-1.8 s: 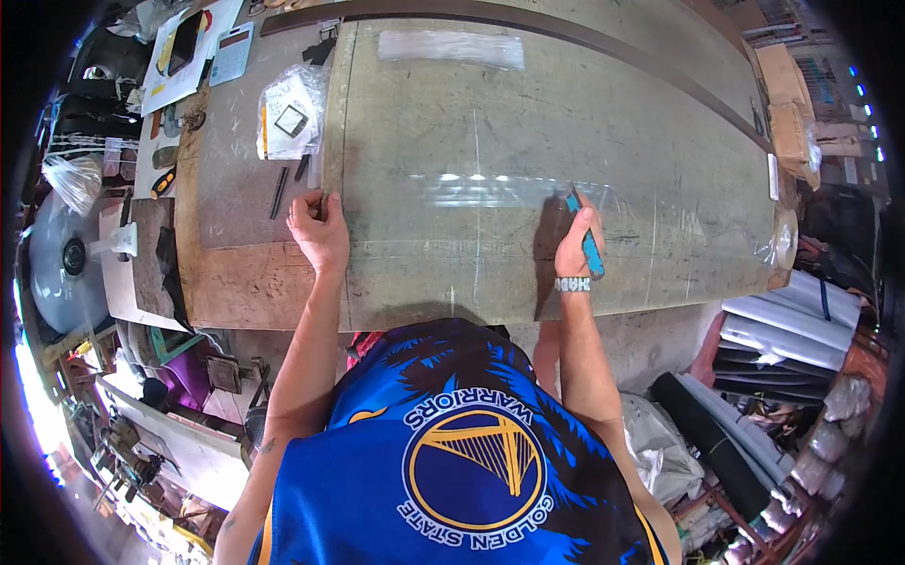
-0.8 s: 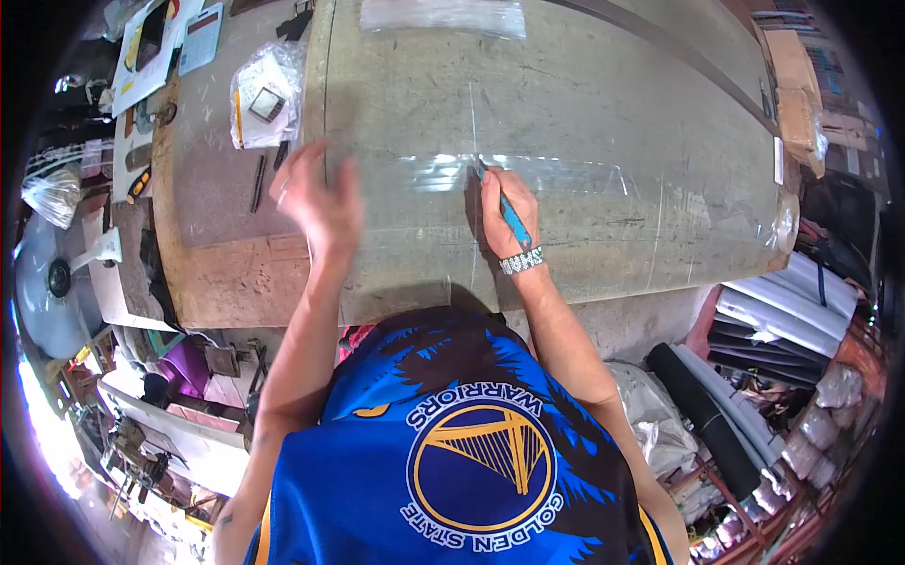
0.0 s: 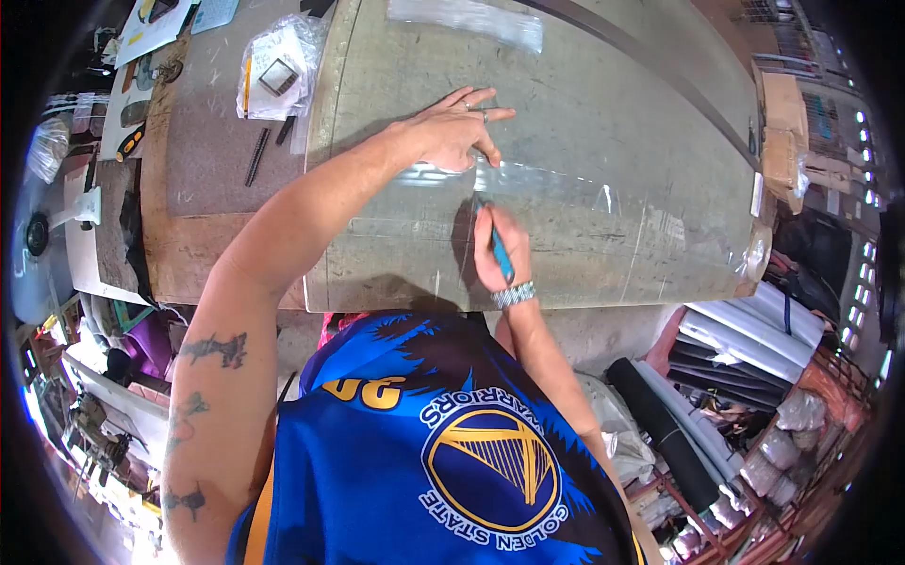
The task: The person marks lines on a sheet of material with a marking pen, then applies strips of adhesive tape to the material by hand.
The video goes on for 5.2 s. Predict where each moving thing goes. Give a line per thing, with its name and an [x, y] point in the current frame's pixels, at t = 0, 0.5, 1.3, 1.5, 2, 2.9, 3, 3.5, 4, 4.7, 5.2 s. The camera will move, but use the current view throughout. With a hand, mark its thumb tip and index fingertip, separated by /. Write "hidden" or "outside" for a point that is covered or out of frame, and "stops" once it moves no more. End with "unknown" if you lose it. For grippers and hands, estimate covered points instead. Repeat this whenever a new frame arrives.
teal utility knife: [498, 246] [538, 222] [536, 223] [536, 223] [536, 223] [536, 223] [536, 223] [536, 223] [536, 223] [536, 223] [530, 218]
long clear plastic film strip: [544, 185] [534, 156] [534, 156] [534, 156] [534, 156] [534, 156] [534, 156] [561, 181] [563, 177] [452, 161] [452, 158]
short clear plastic film piece: hidden [444, 178] [449, 213] [485, 171] [483, 3] [475, 3] [477, 4] [489, 14] hidden hidden hidden
left hand: [460, 161]/[493, 165] [434, 201]/[425, 155] [455, 209]/[451, 201] [486, 193]/[475, 163] [426, 4]/outside [423, 19]/outside [426, 17]/outside [492, 141]/[476, 86] [427, 160]/[365, 119] [328, 163]/[302, 154] [321, 161]/[302, 154]
right hand: [482, 212]/[482, 215] [545, 237]/[553, 216] [479, 176]/[474, 178] [503, 153]/[495, 156] [539, 36]/[544, 45] [526, 54]/[543, 31] [526, 54]/[543, 32] [616, 199]/[630, 182] [596, 215]/[610, 189] [543, 207]/[556, 173] [548, 233]/[553, 202]

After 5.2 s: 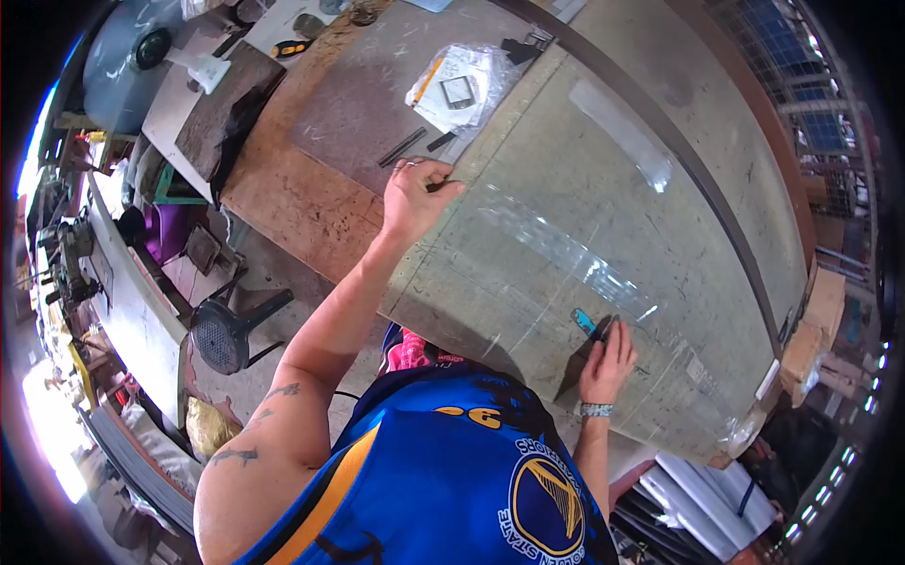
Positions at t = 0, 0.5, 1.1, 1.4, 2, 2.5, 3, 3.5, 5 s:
teal utility knife: [590, 326] [599, 337] [604, 358] [583, 305] [582, 306] [583, 301] [585, 379] [584, 338] [588, 346]
long clear plastic film strip: [566, 250] [594, 272] [600, 280] [611, 287] [624, 292] stops
short clear plastic film piece: hidden hidden hidden hidden hidden hidden [564, 243] [546, 283] [629, 129]
left hand: [460, 189]/[446, 172] [459, 184]/[449, 170] [461, 181]/[448, 170] [462, 181]/[450, 172] [569, 239]/[601, 233] [572, 242]/[591, 258] [564, 255]/[588, 226] [531, 282]/[527, 273] [572, 102]/[568, 82]
right hand: [599, 345]/[616, 322] [602, 349]/[612, 342] [621, 337]/[606, 322] [601, 277]/[593, 266] [597, 272]/[591, 262] [593, 273]/[586, 270] [596, 358]/[604, 342] [589, 359]/[606, 346] [661, 180]/[659, 187]

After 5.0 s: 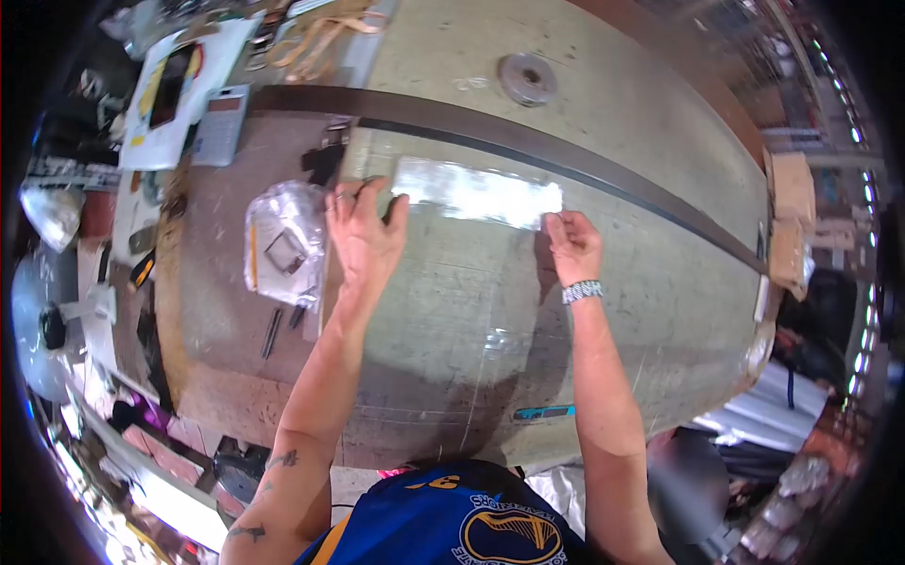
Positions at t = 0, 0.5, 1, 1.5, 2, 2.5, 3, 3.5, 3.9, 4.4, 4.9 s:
teal utility knife: [544, 412] [544, 412] [544, 412] [544, 412] [544, 412] [544, 412] [535, 407] [554, 425] [557, 431] [528, 408] [512, 411]
long clear plastic film strip: [530, 343] [530, 343] [550, 339] [601, 337] [488, 332] [468, 345] [483, 347] [504, 335] [512, 336] [495, 344] [524, 347]
short clear plastic film piece: [477, 196] [484, 199] [513, 216] hidden hidden hidden hidden hidden hidden hidden hidden
left hand: [398, 199]/[381, 180] [394, 200]/[389, 183] [481, 322]/[457, 280] [423, 342]/[382, 316] [355, 358]/[315, 347] [341, 364]/[315, 352] [340, 361]/[315, 350] [338, 351]/[317, 340] stops
right hand: [549, 216]/[551, 223] [561, 235]/[559, 223] [635, 367]/[646, 353] [586, 388]/[608, 364] [541, 394]/[558, 362] unknown

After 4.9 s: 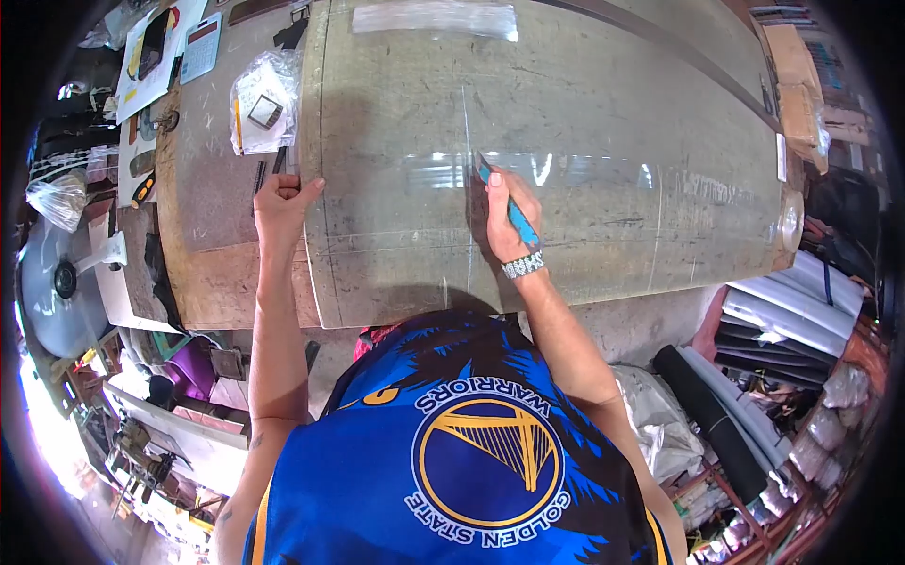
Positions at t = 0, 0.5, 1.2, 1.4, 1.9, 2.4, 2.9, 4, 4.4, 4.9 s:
teal utility knife: [511, 208] [504, 206] [501, 204] [501, 199] [547, 262] [550, 225] stops
long clear plastic film strip: [523, 169] [525, 170] [553, 172] [553, 169] [583, 155] stops
short clear plastic film piece: hidden hidden hidden hidden [432, 162] [443, 252] [516, 239] [432, 12] [430, 14] [443, 13]
left hand: [320, 181]/[300, 184] [319, 182]/[300, 184] [452, 156]/[484, 159] [444, 156]/[482, 160] [447, 164]/[459, 122] [451, 244]/[438, 243] [514, 244]/[495, 239] [346, 42]/[338, 29] [343, 46]/[343, 29] [440, 105]/[394, 70]
right hand: [497, 177]/[488, 171] [487, 172]/[483, 166] [480, 171]/[479, 167] [477, 169]/[479, 170] [531, 249]/[522, 231] [553, 244]/[562, 212] [537, 222]/[540, 217] [522, 41]/[520, 36] [525, 44]/[519, 34] [636, 155]/[641, 139]

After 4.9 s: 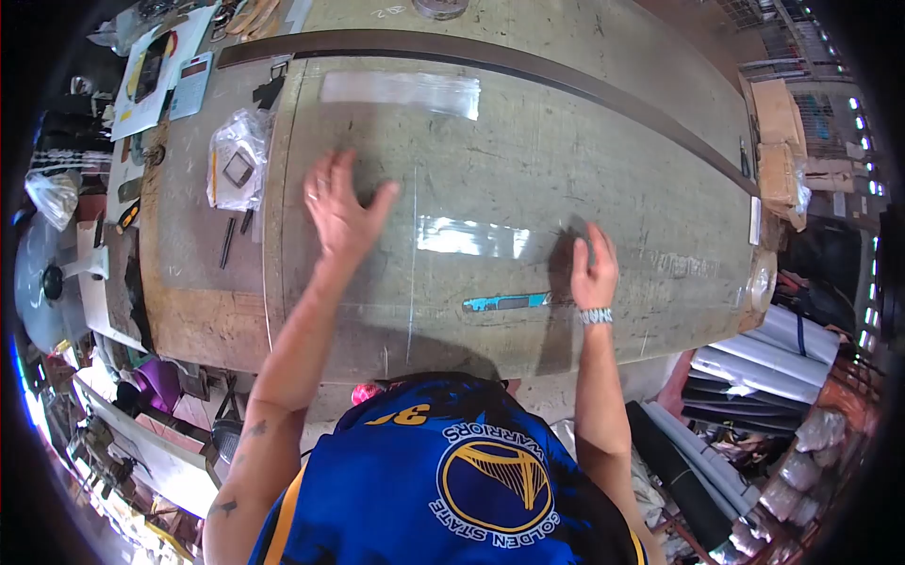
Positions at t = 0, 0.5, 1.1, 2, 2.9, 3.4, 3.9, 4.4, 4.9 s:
teal utility knife: [508, 302] [508, 302] [508, 302] [495, 310] [455, 301] [442, 289] [443, 288] [438, 325] [497, 313]
long clear plastic film strip: [495, 240] [513, 250] [409, 259] [401, 256] [476, 257] [461, 256] [483, 255] [485, 259] [529, 260]
short clear plastic film piece: hidden hidden hidden hidden hidden hidden hidden [370, 250] [384, 288]
left hand: [390, 188]/[350, 152] [374, 252]/[307, 220] [287, 255]/[261, 253] [278, 253]/[261, 251] [278, 248]/[266, 247] [278, 250]/[263, 246] [402, 235]/[431, 234] [396, 233]/[428, 237] [390, 312]/[369, 281]
right hand: [583, 241]/[591, 225] [564, 277]/[580, 250] [488, 290]/[504, 255] [514, 321]/[511, 305] [438, 275]/[436, 270] [420, 260]/[423, 256] [418, 258]/[422, 251] [412, 300]/[417, 301] [508, 332]/[514, 307]

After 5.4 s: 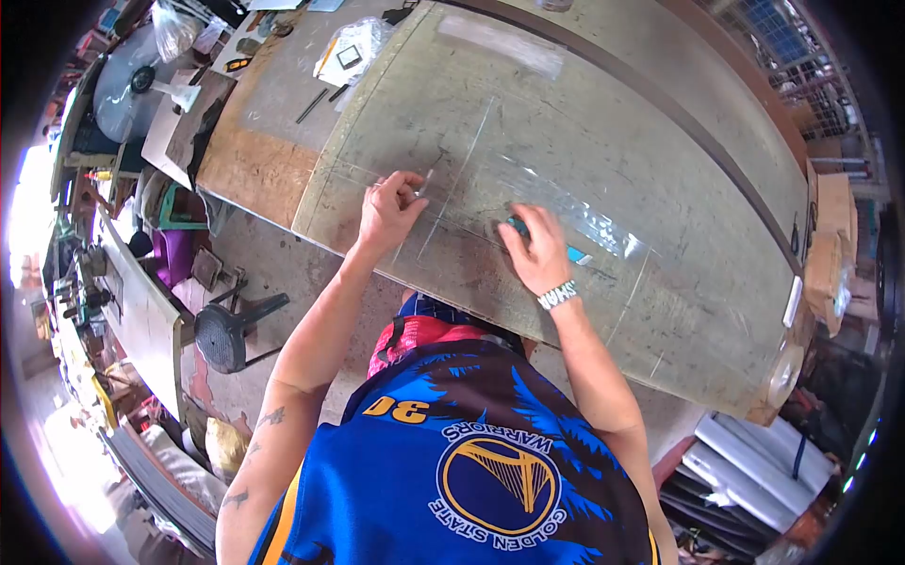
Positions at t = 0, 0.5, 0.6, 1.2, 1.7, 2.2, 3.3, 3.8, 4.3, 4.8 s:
long clear plastic film strip: [573, 215] [573, 215] [573, 215] [573, 215] [573, 215] [573, 215] [632, 213] [542, 164] [511, 176] [466, 150]
short clear plastic film piece: [417, 188] [461, 194] [479, 157] [500, 48] stops
left hand: [423, 207]/[418, 182] [455, 208]/[461, 178] [438, 175]/[440, 161] [443, 29]/[439, 21] [429, 39]/[436, 24] [430, 38]/[427, 22] [399, 132]/[366, 96] [383, 131]/[336, 96] [360, 118]/[340, 117] [362, 120]/[341, 114]
right hand: [502, 229]/[516, 208] [491, 189]/[490, 193] [511, 168]/[510, 171] [547, 69]/[552, 76] [560, 89]/[562, 78] [600, 105]/[603, 104] [679, 246]/[684, 246] [719, 208]/[729, 220] [675, 243]/[681, 240] [545, 229]/[562, 198]

